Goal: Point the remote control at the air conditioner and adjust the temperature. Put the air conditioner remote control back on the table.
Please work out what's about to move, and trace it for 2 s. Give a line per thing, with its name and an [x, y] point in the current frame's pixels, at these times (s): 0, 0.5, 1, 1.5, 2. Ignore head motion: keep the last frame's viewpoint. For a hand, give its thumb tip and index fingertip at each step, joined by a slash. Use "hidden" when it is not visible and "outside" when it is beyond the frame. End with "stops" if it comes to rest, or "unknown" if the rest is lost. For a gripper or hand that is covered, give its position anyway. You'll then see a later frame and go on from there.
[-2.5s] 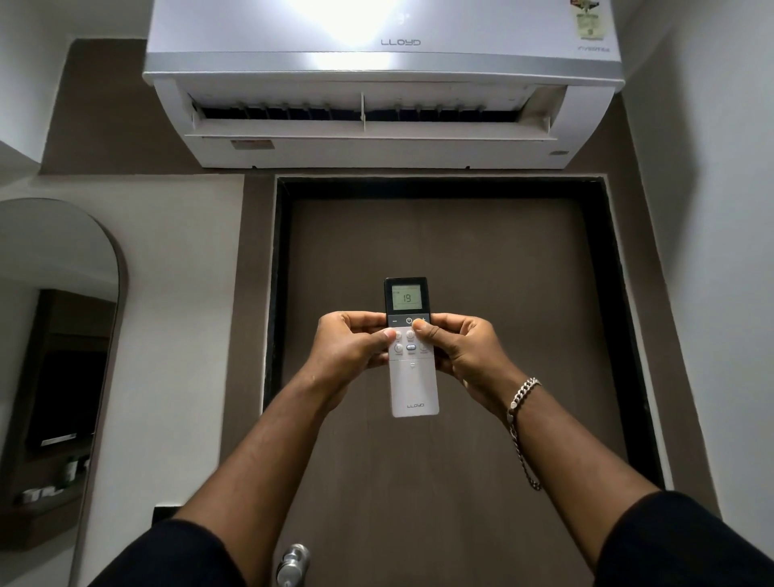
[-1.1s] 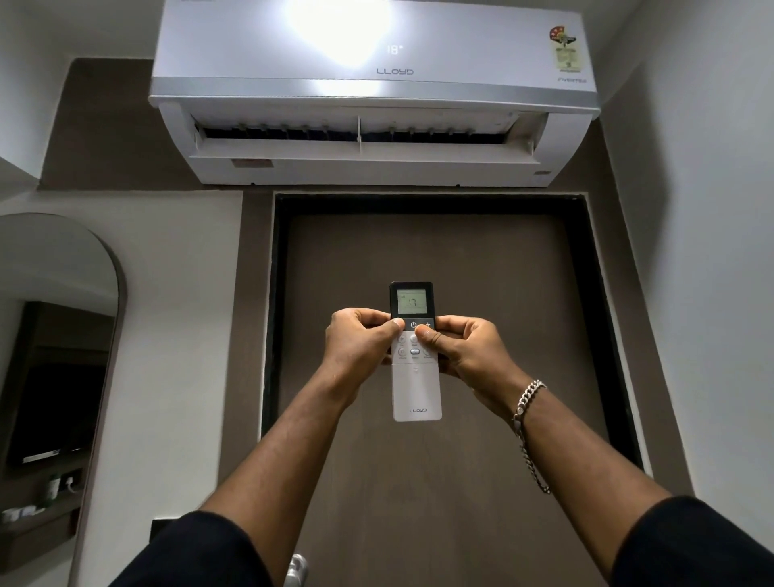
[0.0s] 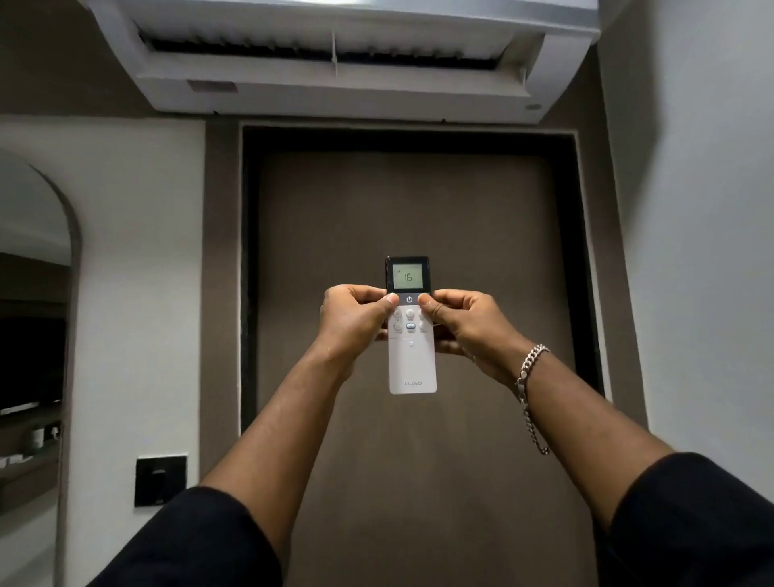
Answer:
white air conditioner remote control: [410, 326] outside outside hidden outside
left hand: [400, 304]/[397, 308] outside outside outside outside
right hand: [425, 309]/[417, 314] outside outside unknown

